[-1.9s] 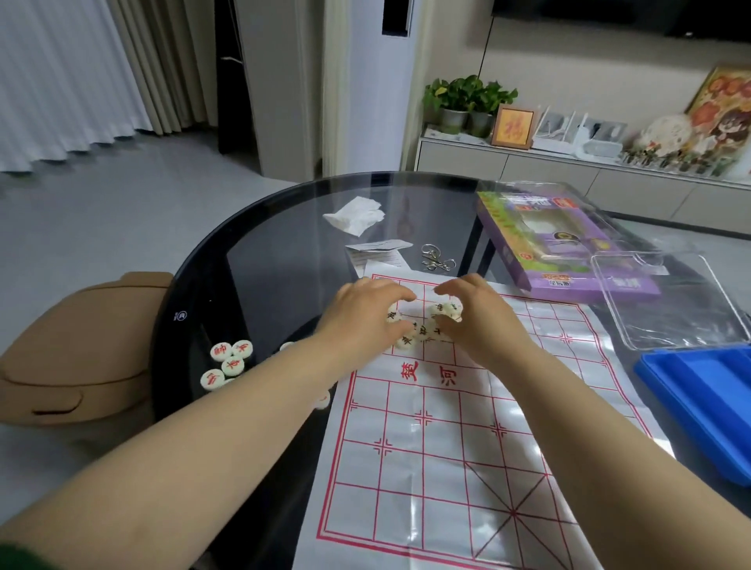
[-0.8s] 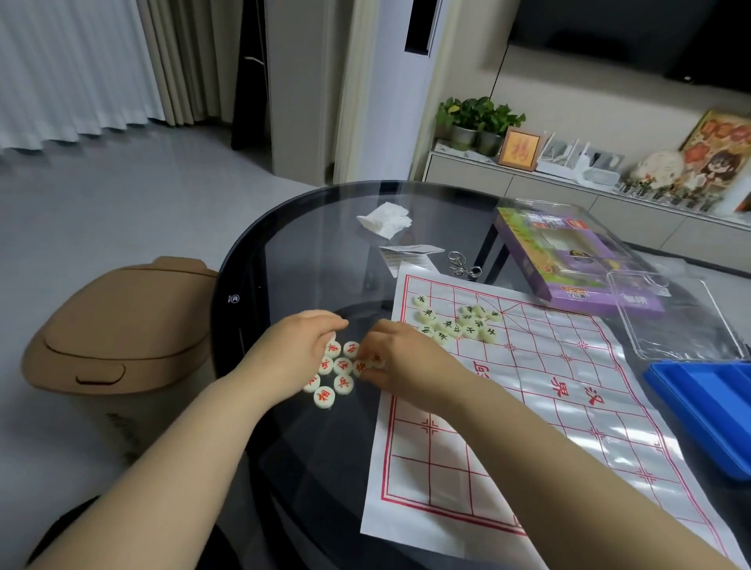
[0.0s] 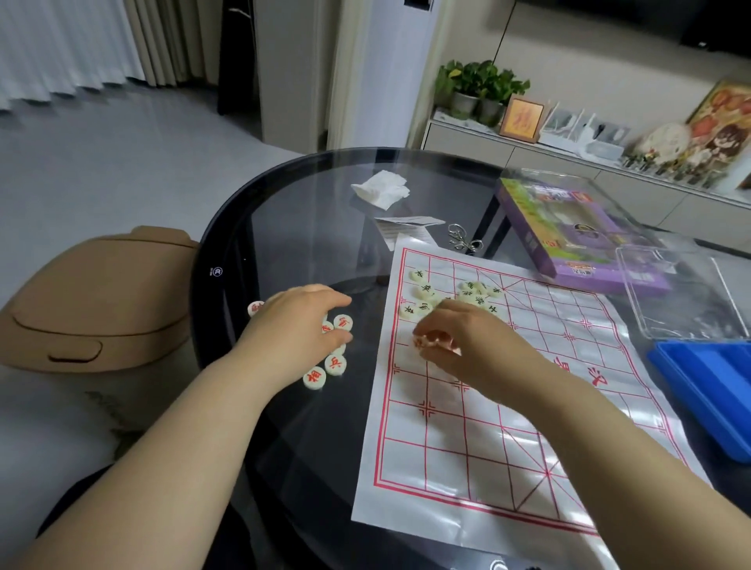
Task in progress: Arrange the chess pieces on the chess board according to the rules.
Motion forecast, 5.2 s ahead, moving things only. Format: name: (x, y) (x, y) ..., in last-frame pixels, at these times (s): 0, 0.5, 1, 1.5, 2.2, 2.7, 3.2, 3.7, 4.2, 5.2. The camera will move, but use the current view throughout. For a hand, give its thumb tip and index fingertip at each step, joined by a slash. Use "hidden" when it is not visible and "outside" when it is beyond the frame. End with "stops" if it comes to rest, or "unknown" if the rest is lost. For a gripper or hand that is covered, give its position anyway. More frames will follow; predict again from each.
red cannon chess piece: (422, 342) (460, 375) stops
red soldier chess piece: (446, 344) hidden hidden hidden hidden hidden hidden hidden (494, 389) (494, 389)
red horse chess piece: (343, 322) (343, 322) (343, 322) (364, 343) (418, 374) stops
red advisor chess piece: hidden hidden hidden hidden (375, 338) (391, 346) (407, 354) (409, 363) stops
left hand: (351, 320)/(352, 284) (356, 320)/(369, 309) (365, 317)/(378, 301) (371, 329)/(385, 324) (441, 364)/(461, 325) (393, 347)/(411, 326) (421, 344)/(438, 303) (327, 314)/(345, 291) (285, 323)/(294, 286) (282, 332)/(282, 296)
right hand: (408, 336)/(397, 318) (452, 372)/(442, 350) (455, 369)/(446, 350) (459, 370)/(449, 351) (459, 370)/(449, 346) (460, 366)/(447, 346) (472, 365)/(450, 347) (464, 361)/(449, 336) (313, 365)/(300, 323) (324, 347)/(307, 329)

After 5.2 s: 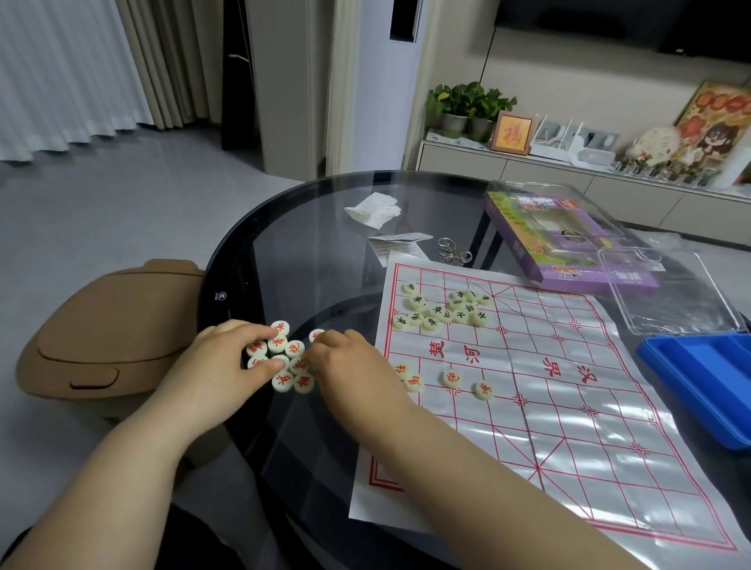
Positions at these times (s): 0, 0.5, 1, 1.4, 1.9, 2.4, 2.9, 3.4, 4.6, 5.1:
red general chess piece: hidden (255, 370) (255, 370) (250, 370) (378, 414) hidden hidden hidden hidden hidden
red elephant chess piece: hidden hidden (322, 358) (316, 357) (456, 389) stops
red soldier chess piece: hidden hidden (283, 389) (283, 389) (283, 389) (283, 389) (262, 385) (255, 378) (418, 419) hidden
red soldier chess piece: hidden hidden (321, 375) (321, 375) (321, 375) (321, 375) (323, 363) (324, 362) (484, 389) (482, 397)
left hand: (281, 347)/(280, 314) (283, 351)/(285, 316) (265, 383)/(280, 345) (272, 362)/(284, 332) (397, 397)/(412, 352) (279, 367)/(290, 335) (279, 376)/(285, 346) (275, 362)/(280, 341) (439, 399)/(446, 356) (279, 363)/(285, 327)
right hand: (320, 359)/(305, 343) (323, 366)/(309, 348) (323, 369)/(311, 338) (331, 350)/(309, 336) (428, 380)/(406, 362) (336, 371)/(317, 337) (325, 351)/(304, 338) (329, 350)/(308, 340) (464, 382)/(443, 360) (355, 363)/(335, 336)

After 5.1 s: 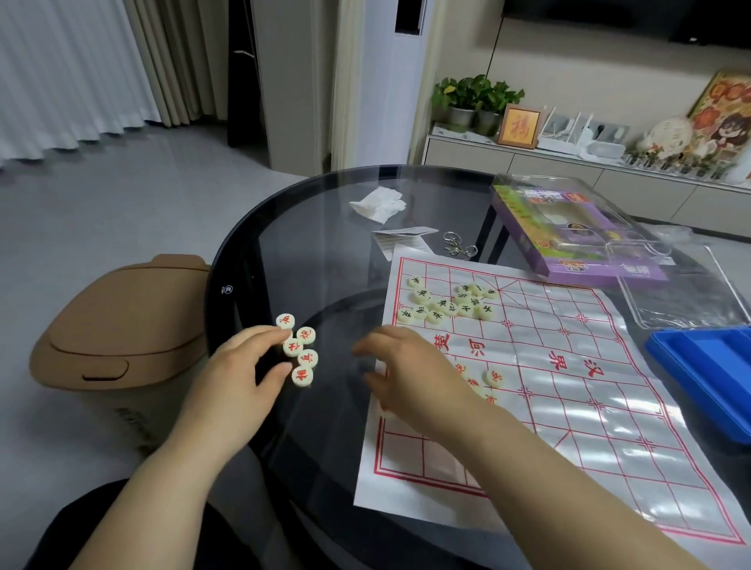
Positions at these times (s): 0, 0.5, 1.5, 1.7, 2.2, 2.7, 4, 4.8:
red elephant chess piece: (303, 376) (303, 376) (303, 361) (299, 363) (288, 357) (388, 348) hidden hidden
red cannon chess piece: (306, 335) (306, 335) (306, 335) (306, 335) (306, 335) (306, 335) (306, 335) (368, 336)
red soldier chess piece: (307, 357) (307, 357) (307, 357) (307, 357) (307, 357) (307, 357) (307, 357) (339, 363)
red chariot chess piece: (285, 321) (285, 321) hidden hidden hidden (286, 324) hidden (396, 378)
left hand: (284, 355)/(290, 320) (281, 338)/(286, 286) (276, 332)/(291, 304) (271, 332)/(288, 311) (270, 321)/(301, 287) (282, 314)/(295, 297) (292, 350)/(285, 298) (353, 368)/(361, 319)
right hand: (359, 356)/(339, 328) (320, 348)/(288, 324) (303, 349)/(290, 328) (304, 348)/(286, 338) (285, 348)/(275, 330) (372, 341)/(356, 327) (328, 330)/(309, 312) (356, 326)/(345, 308)

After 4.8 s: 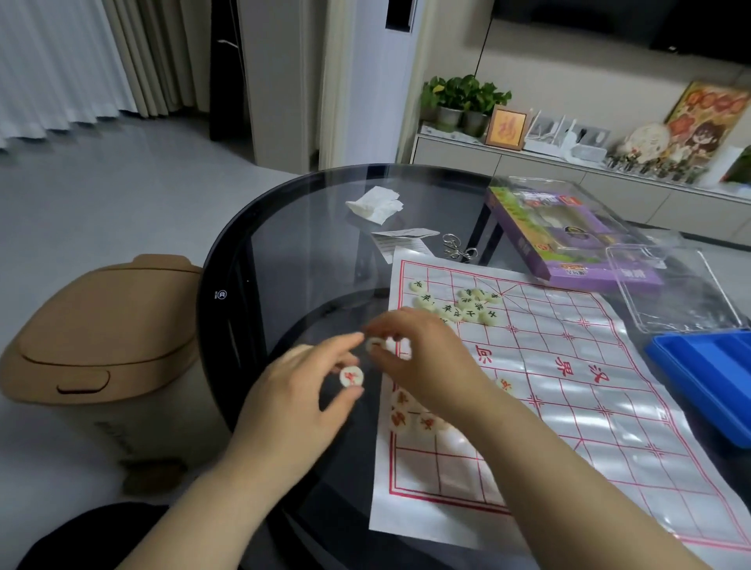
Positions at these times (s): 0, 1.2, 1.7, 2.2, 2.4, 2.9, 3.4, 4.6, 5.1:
red cannon chess piece: (377, 344) (442, 407) stops
red soldier chess piece: (351, 376) (398, 414) stops
black soldier chess piece: hidden (469, 310) (465, 312) (603, 355) (601, 362) (599, 349) stops
black soldier chess piece: hidden hidden hidden hidden hidden hidden hidden (463, 298) (572, 356)
left hand: (363, 379)/(371, 327) (420, 320)/(412, 273) (422, 321)/(412, 272) (411, 333)/(400, 282) (393, 335)/(384, 285) (398, 339)/(382, 286) (399, 335)/(384, 284) (405, 322)/(387, 269) (402, 327)/(383, 280)
right hand: (364, 334)/(352, 314) (456, 306)/(441, 270) (448, 303)/(434, 276) (594, 351)/(585, 333) (592, 357)/(585, 343) (593, 341)/(593, 332) (594, 343)/(606, 324) (446, 292)/(450, 283) (556, 352)/(564, 328)

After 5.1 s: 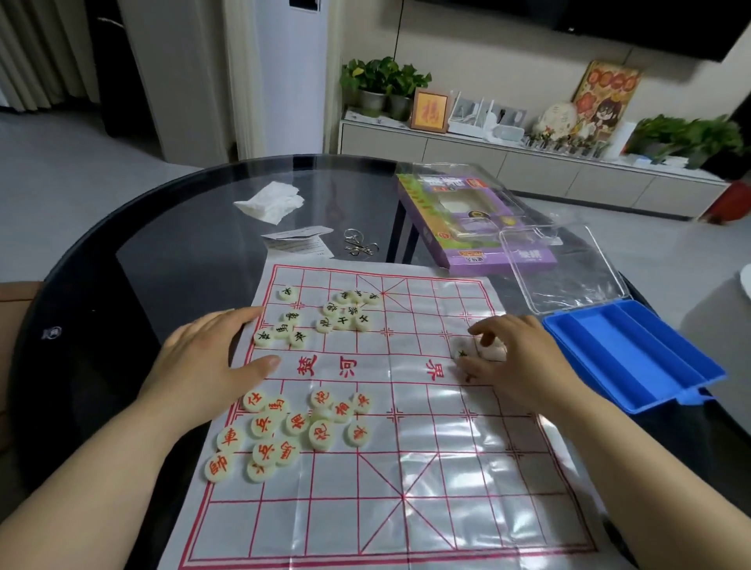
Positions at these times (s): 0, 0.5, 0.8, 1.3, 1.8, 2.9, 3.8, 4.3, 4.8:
black soldier chess piece: (465, 351) (460, 332) (446, 334) stops
black soldier chess piece: (364, 320) (364, 320) (364, 320) (364, 320) (352, 314) (390, 323) hidden hidden (388, 329)
black cannon chess piece: hidden hidden hidden hidden hidden (312, 323) (312, 323) (314, 322) (446, 286)
right hand: (450, 349)/(460, 321) (445, 325)/(449, 313) (436, 326)/(442, 315) (426, 310)/(423, 290) (337, 310)/(344, 297) (383, 317)/(379, 303) (329, 317)/(322, 286) (301, 321)/(296, 303) (439, 286)/(437, 278)

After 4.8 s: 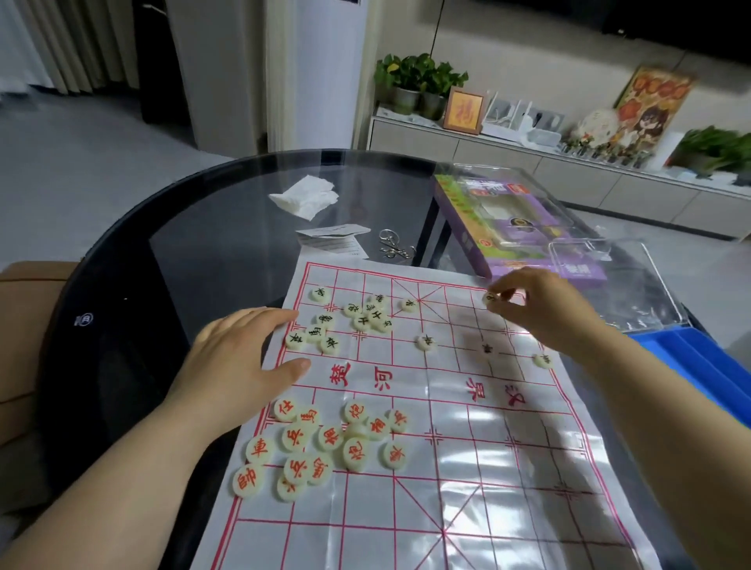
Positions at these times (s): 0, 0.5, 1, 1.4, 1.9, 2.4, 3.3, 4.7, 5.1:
black cannon chess piece: (492, 299) (497, 322) (511, 323) (505, 328) stops
black soldier chess piece: (330, 344) (330, 344) (330, 344) (330, 344) (344, 336) (361, 334) hidden (357, 333) hidden
black horse chess piece: (315, 333) (315, 333) (315, 333) (315, 333) (315, 333) (315, 333) (315, 331) (337, 264) (329, 272)
left hand: (313, 340)/(299, 286) (312, 343)/(298, 288) (314, 343)/(298, 287) (311, 343)/(296, 288) (312, 342)/(299, 285) (313, 342)/(298, 285) (317, 345)/(300, 283) (318, 344)/(297, 278) (319, 347)/(284, 259)
right hand: (483, 298)/(480, 289) (497, 322)/(485, 308) (502, 326)/(496, 312) (372, 329)/(370, 304) (330, 334)/(337, 320) (361, 331)/(342, 319) (302, 330)/(299, 301) (329, 264)/(327, 247) (297, 342)/(276, 316)

